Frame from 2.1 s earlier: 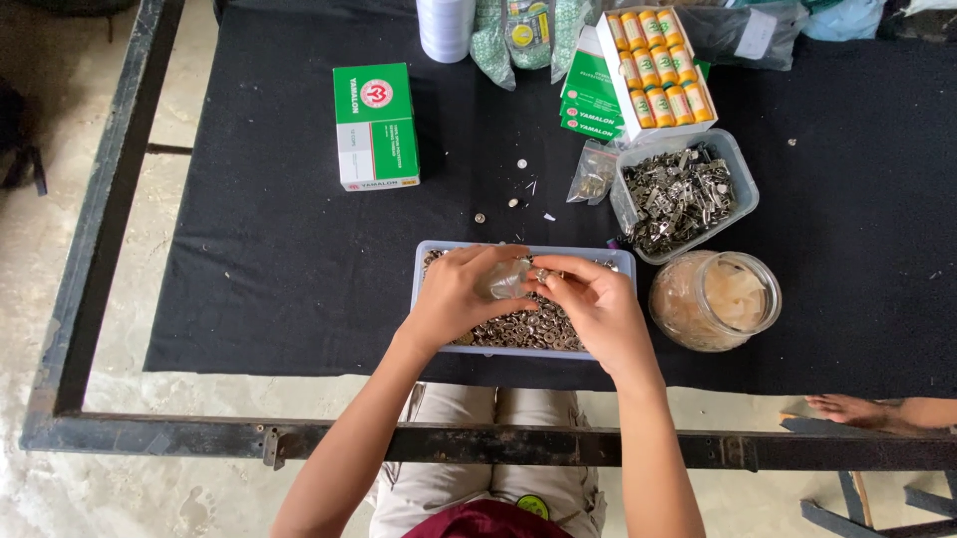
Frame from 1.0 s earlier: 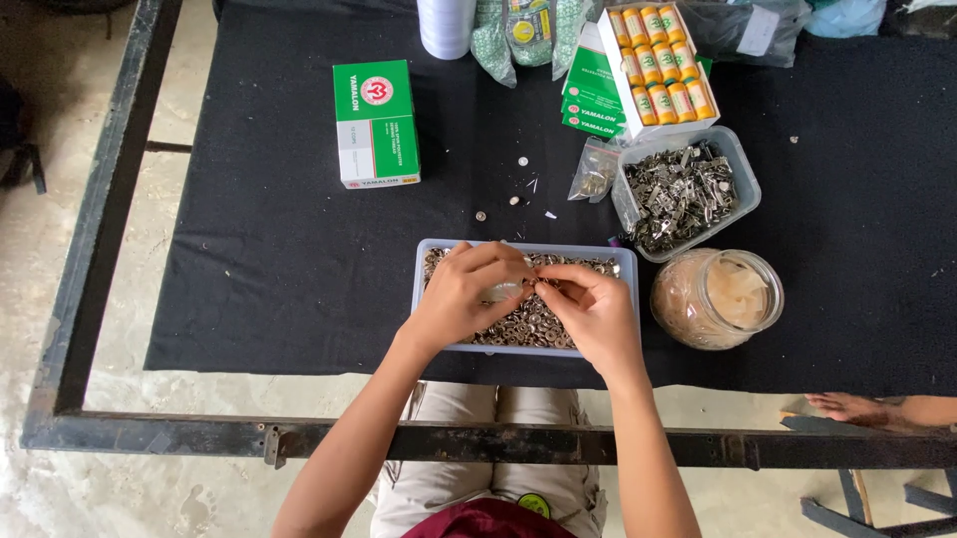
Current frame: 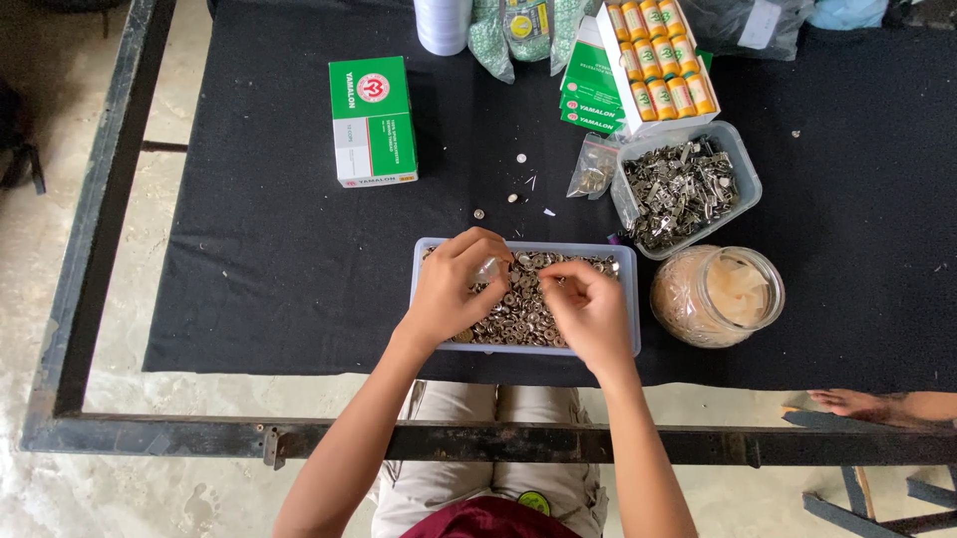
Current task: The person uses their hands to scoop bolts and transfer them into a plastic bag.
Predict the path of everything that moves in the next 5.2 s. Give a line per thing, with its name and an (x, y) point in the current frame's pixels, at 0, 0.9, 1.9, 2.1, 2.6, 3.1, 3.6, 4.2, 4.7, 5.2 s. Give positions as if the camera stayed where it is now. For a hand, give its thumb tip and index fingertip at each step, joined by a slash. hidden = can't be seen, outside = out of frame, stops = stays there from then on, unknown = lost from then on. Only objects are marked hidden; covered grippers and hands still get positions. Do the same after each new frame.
small clear plastic bag: (486, 272) (508, 292) (491, 288) (501, 283) (508, 275) (512, 280) (508, 279) (510, 276) (508, 276) (498, 267)
handful of small metal fasteners: hidden hidden (551, 289) (544, 290) (556, 286) (556, 274) (545, 267) (542, 265) (532, 265) hidden
left hand: (505, 269)/(512, 268) (519, 289)/(535, 273) (525, 279)/(525, 275) (538, 293)/(541, 263) (535, 303)/(527, 241) (533, 310)/(533, 261) (534, 300)/(527, 254) (533, 295)/(523, 255) (528, 292)/(524, 255) (524, 282)/(504, 249)
right hand: (547, 288)/(535, 279) (581, 277)/(556, 262) (554, 275)/(546, 263) (551, 271)/(529, 260) (569, 287)/(544, 269) (567, 290)/(532, 257) (541, 277)/(530, 241) (543, 274)/(531, 242) (541, 275)/(527, 238) (538, 273)/(522, 238)

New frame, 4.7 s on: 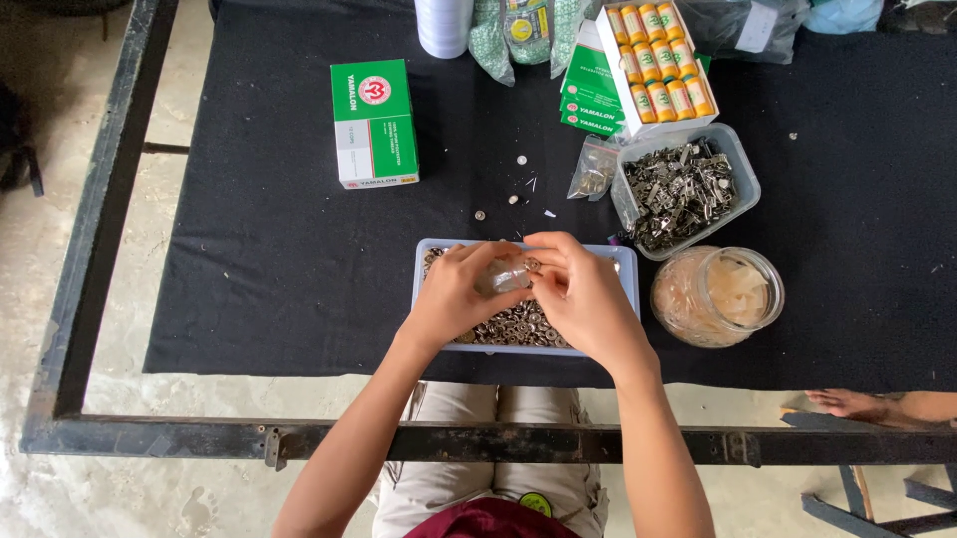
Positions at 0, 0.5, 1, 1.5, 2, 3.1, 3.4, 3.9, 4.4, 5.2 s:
small clear plastic bag: (507, 276) (497, 267) (496, 280) (526, 257) (486, 252) (499, 286) (501, 290) (500, 304) (499, 307) (490, 291)
left hand: (527, 293)/(523, 256) (523, 283)/(503, 250) (498, 256)/(515, 254) (532, 304)/(529, 242) (487, 267)/(500, 248) (496, 284)/(519, 265) (506, 287)/(522, 271) (525, 304)/(537, 288) (526, 303)/(536, 289) (532, 299)/(516, 288)
right hand: (540, 275)/(526, 239) (537, 273)/(521, 238) (524, 277)/(528, 263) (555, 262)/(552, 261) (556, 306)/(554, 301) (556, 293)/(557, 287) (552, 295)/(552, 288) (544, 298)/(543, 291) (535, 308)/(532, 294) (556, 291)/(557, 283)

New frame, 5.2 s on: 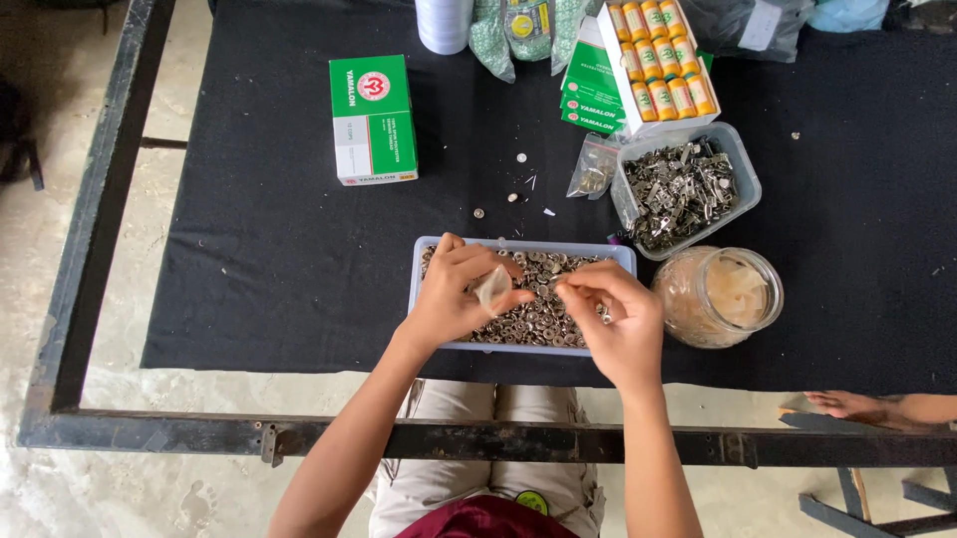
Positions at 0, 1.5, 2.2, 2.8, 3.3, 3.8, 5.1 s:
handful of small metal fasteners: (601, 309) (554, 306) (584, 302) (569, 302) (578, 307) (576, 308) (564, 289)
left hand: (533, 297)/(517, 286) (466, 309)/(496, 275) (482, 286)/(513, 274) (510, 280)/(526, 277) (519, 287)/(542, 281) (530, 298)/(535, 287) (504, 294)/(524, 286)
right hand: (557, 289)/(558, 281) (531, 307)/(528, 301) (562, 288)/(560, 280) (545, 293)/(540, 286) (549, 296)/(546, 279) (544, 299)/(541, 286) (551, 295)/(544, 288)

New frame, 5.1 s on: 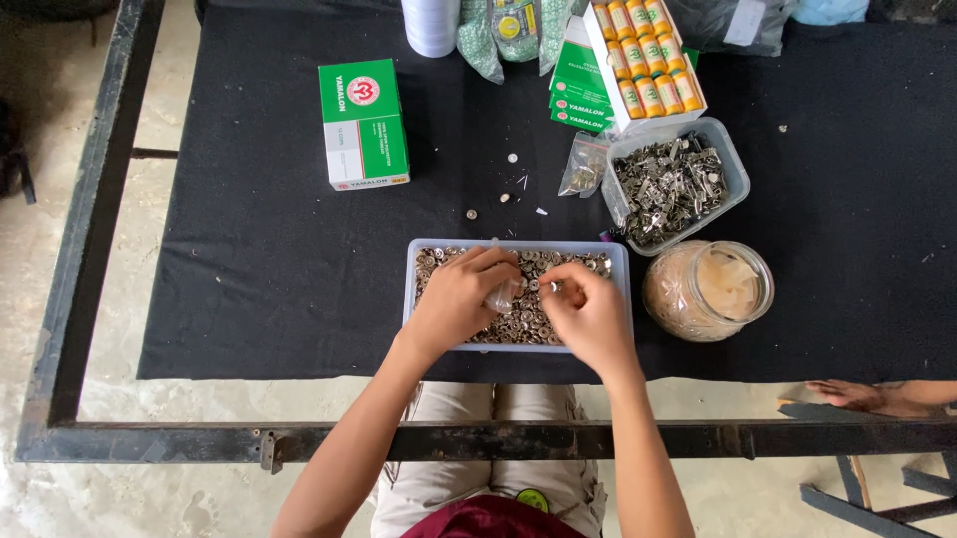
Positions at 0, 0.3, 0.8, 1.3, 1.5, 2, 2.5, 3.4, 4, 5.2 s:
left hand: (495, 294)/(516, 285) (494, 295)/(516, 280) (507, 287)/(521, 276) (512, 288)/(523, 283) (509, 288)/(518, 280) (517, 302)/(526, 287) (505, 281)/(517, 272) (489, 282)/(511, 269) (502, 277)/(510, 271) (492, 288)/(514, 272)
right hand: (542, 293)/(535, 287) (532, 298)/(527, 286) (535, 285)/(526, 284) (530, 287)/(520, 286) (530, 288)/(525, 284) (531, 296)/(528, 293) (548, 277)/(537, 280) (521, 293)/(524, 286) stops

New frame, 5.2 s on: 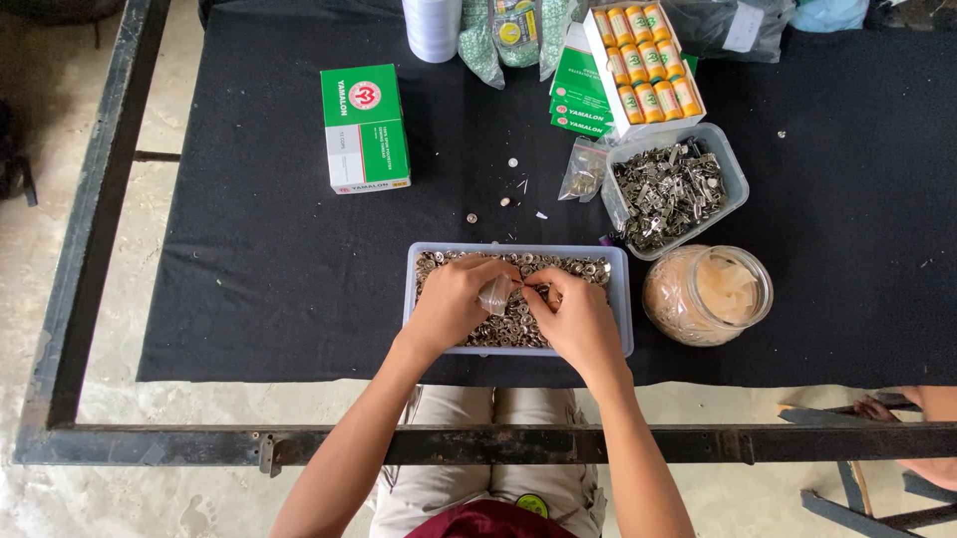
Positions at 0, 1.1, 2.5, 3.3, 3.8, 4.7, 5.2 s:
small clear plastic bag: (498, 294) (491, 294) (508, 287) (503, 288) (503, 286) (493, 277) (497, 253)
handful of small metal fasteners: (546, 294) (553, 291) (542, 282) (537, 280) (528, 277) hidden hidden
left hand: (493, 291)/(514, 275) (534, 310)/(533, 287) (532, 318)/(526, 270) (531, 308)/(525, 268) (530, 304)/(522, 268) (525, 292)/(515, 250) (512, 269)/(513, 240)
right hand: (528, 295)/(526, 288) (536, 293)/(531, 288) (561, 294)/(539, 262) (546, 295)/(528, 254) (537, 288)/(527, 247) (538, 289)/(517, 267) (570, 272)/(575, 247)

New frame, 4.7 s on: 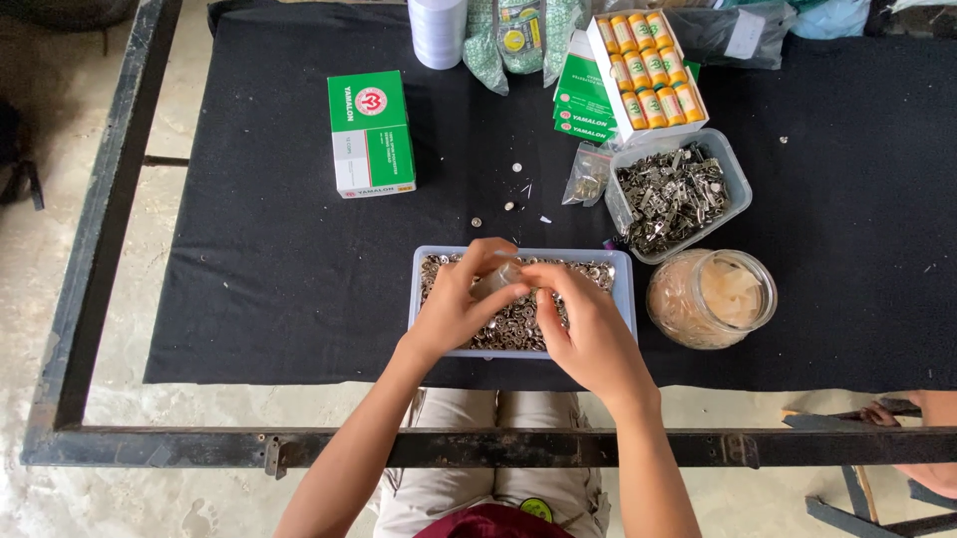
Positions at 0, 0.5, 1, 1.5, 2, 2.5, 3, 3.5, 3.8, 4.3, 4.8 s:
small clear plastic bag: (495, 279) (499, 256) (483, 256) (472, 238) (491, 249) (493, 288) (494, 284) (502, 292) (499, 282) (492, 301) (494, 313)
left hand: (526, 295)/(516, 253) (513, 272)/(515, 243) (508, 267)/(485, 241) (466, 244)/(485, 228) (494, 258)/(505, 237) (502, 310)/(511, 280) (500, 300)/(514, 280) (499, 310)/(510, 282) (502, 298)/(511, 275) (498, 311)/(510, 294) (488, 328)/(505, 305)
right hand: (539, 291)/(519, 270) (570, 275)/(576, 250) (560, 301)/(550, 276) (540, 309)/(533, 290) (522, 305)/(519, 294) (537, 303)/(542, 287) (542, 300)/(538, 288) (535, 307)/(531, 291) (545, 298)/(547, 289) (576, 308)/(542, 300) (542, 311)/(541, 306)

